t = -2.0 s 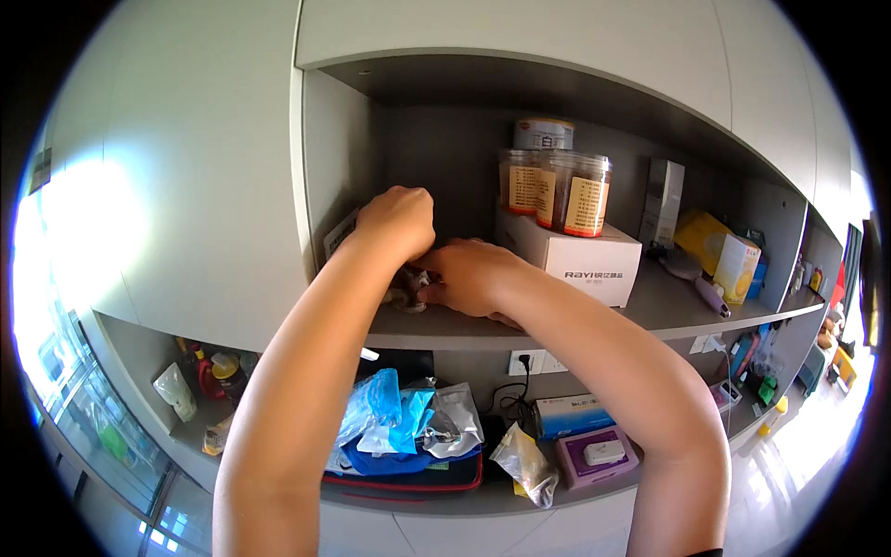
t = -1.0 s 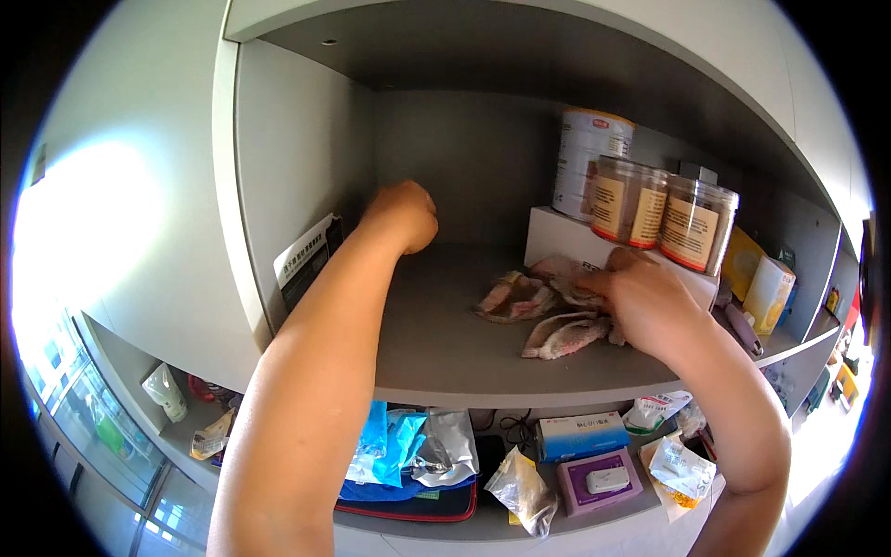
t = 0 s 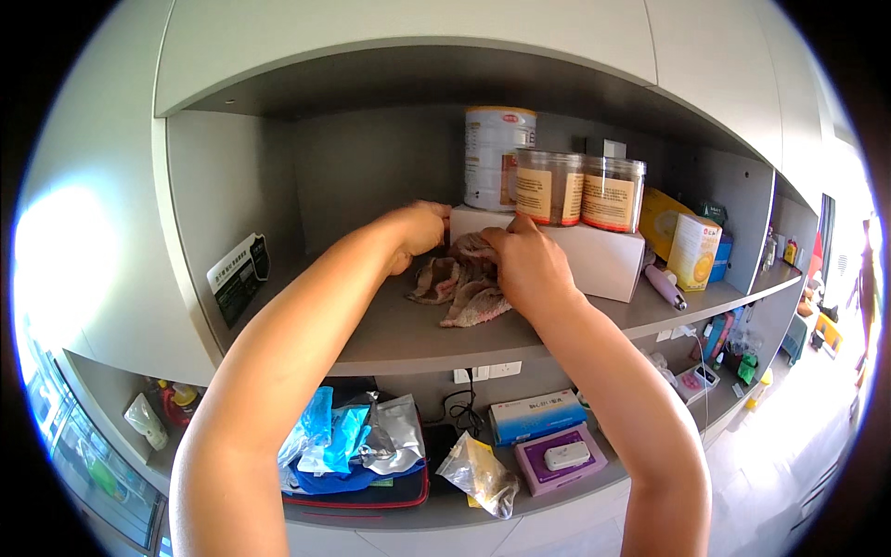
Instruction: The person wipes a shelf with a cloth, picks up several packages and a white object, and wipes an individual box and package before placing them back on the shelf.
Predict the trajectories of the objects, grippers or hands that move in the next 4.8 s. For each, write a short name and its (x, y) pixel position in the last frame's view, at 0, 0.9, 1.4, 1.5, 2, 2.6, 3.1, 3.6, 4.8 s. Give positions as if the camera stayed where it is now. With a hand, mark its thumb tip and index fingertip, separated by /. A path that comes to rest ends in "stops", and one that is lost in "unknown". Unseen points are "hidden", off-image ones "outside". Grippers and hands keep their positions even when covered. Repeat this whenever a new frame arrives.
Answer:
pink-grey cleaning cloth: (464, 283) (399, 271) (346, 247) (369, 250) (345, 261) (323, 232) (341, 255) (310, 318) (569, 346)
left hand: (441, 242)/(462, 217) (369, 267)/(374, 233) (322, 260)/(335, 239) (329, 261)/(348, 246) (317, 264)/(339, 255) (289, 239)/(299, 226) (308, 266)/(317, 258) (255, 331)/(277, 314) (531, 385)/(558, 369)
right hand: (508, 260)/(488, 239) (418, 273)/(404, 245) (395, 254)/(369, 249) (421, 253)/(396, 252) (389, 262)/(361, 264) (351, 247)/(339, 234) (375, 260)/(353, 265) (368, 325)/(316, 328) (597, 390)/(600, 368)

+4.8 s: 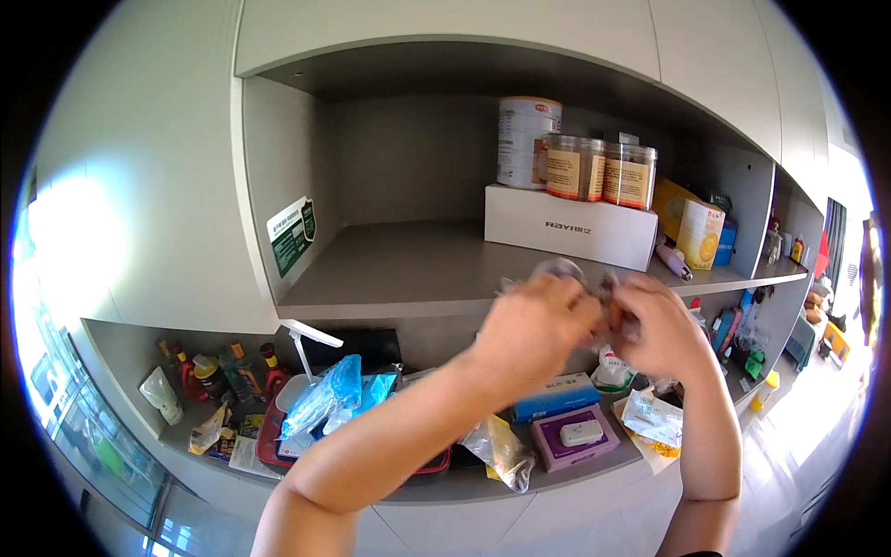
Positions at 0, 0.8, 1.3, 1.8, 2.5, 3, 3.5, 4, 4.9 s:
pink-grey cleaning cloth: (592, 299) (436, 265) (422, 201) (442, 227) (433, 293) (477, 296) (572, 297) (345, 378) (628, 295)
left hand: (560, 332)/(583, 316) (376, 277)/(406, 265) (388, 188)/(405, 180) (411, 238)/(422, 238) (368, 300)/(404, 287) (441, 313)/(475, 282) (538, 313)/(559, 290) (298, 367)/(331, 344) (592, 298)/(620, 273)
right hand: (616, 343)/(619, 322) (472, 276)/(475, 272) (449, 210)/(447, 197) (457, 231)/(452, 222) (468, 296)/(466, 281) (502, 315)/(490, 289) (594, 311)/(583, 283) (387, 374)/(362, 341) (669, 282)/(654, 275)

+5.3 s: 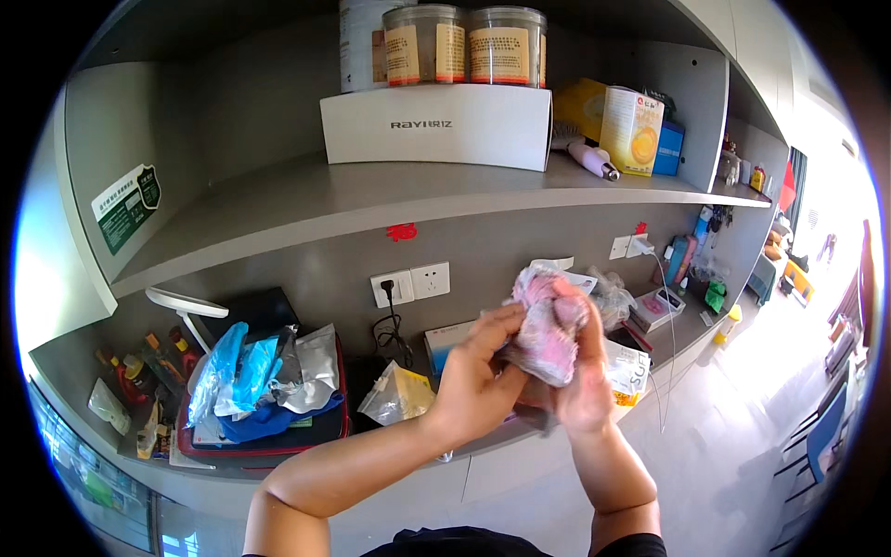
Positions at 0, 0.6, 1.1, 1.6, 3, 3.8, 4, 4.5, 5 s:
pink-grey cleaning cloth: (546, 331) (597, 150) (582, 170) (536, 175) (209, 311) (204, 281) (220, 283) (452, 414) (472, 426)
white box stacked with jars and a tin: (434, 128) (439, 122) (418, 130) (388, 138) (197, 177) (210, 159) (196, 164) (194, 178) (194, 178)
left hand: (517, 364)/(528, 318) (500, 169)/(497, 121) (451, 149)/(424, 105) (396, 162)/(330, 127) (168, 258)/(161, 215) (169, 214)/(168, 151) (162, 210)/(151, 153) (412, 455)/(399, 455) (421, 434)/(414, 434)
right hand: (582, 348)/(580, 296) (583, 83)/(573, 91) (553, 104)/(538, 116) (504, 105)/(493, 128) (138, 260)/(210, 177) (134, 218)/(140, 227) (139, 209)/(148, 207) (444, 383)/(445, 377) (465, 401)/(470, 396)

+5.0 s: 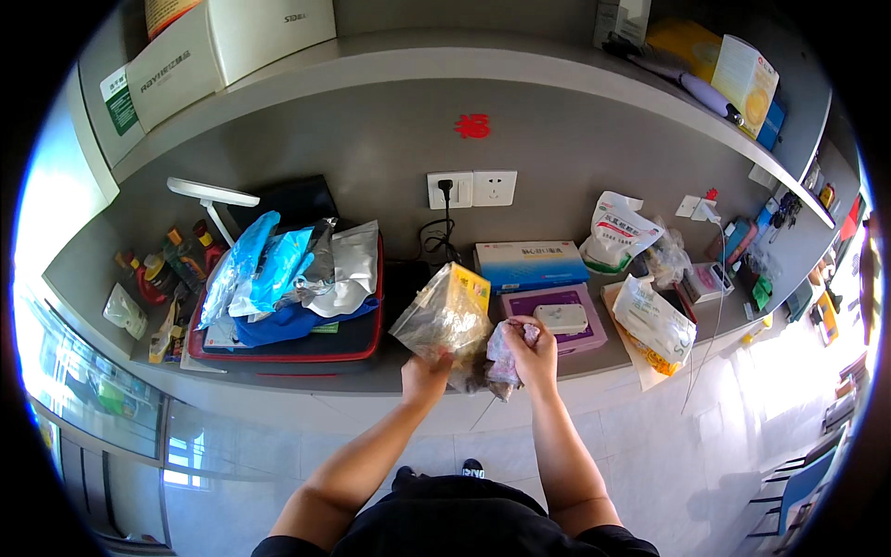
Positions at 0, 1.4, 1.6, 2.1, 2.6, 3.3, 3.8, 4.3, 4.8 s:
pink-grey cleaning cloth: (507, 356) (493, 363) (493, 363) (493, 363) (475, 337) (477, 334) (529, 302) (499, 315) (473, 337)
yellow medicine box: (457, 312) (509, 296) (506, 297) (471, 307) (446, 298) (507, 307) (467, 326) (456, 323) (491, 316)
clear plastic bag: (441, 326) (403, 280) (403, 281) (394, 299) (376, 313) (433, 321) (407, 316) (398, 319) (412, 318)
left hand: (451, 357)/(442, 355) (391, 300)/(409, 292) (431, 329)/(428, 300) (416, 350)/(408, 327) (398, 352)/(381, 335) (429, 356)/(414, 343) (412, 356)/(399, 326) (402, 355)/(390, 326) (410, 356)/(401, 331)
right hand: (507, 328)/(512, 323) (571, 317)/(555, 311) (564, 322)/(556, 311) (519, 336)/(577, 285) (466, 354)/(483, 320) (483, 379)/(473, 346) (522, 340)/(522, 303) (483, 359)/(478, 326) (461, 384)/(449, 354)

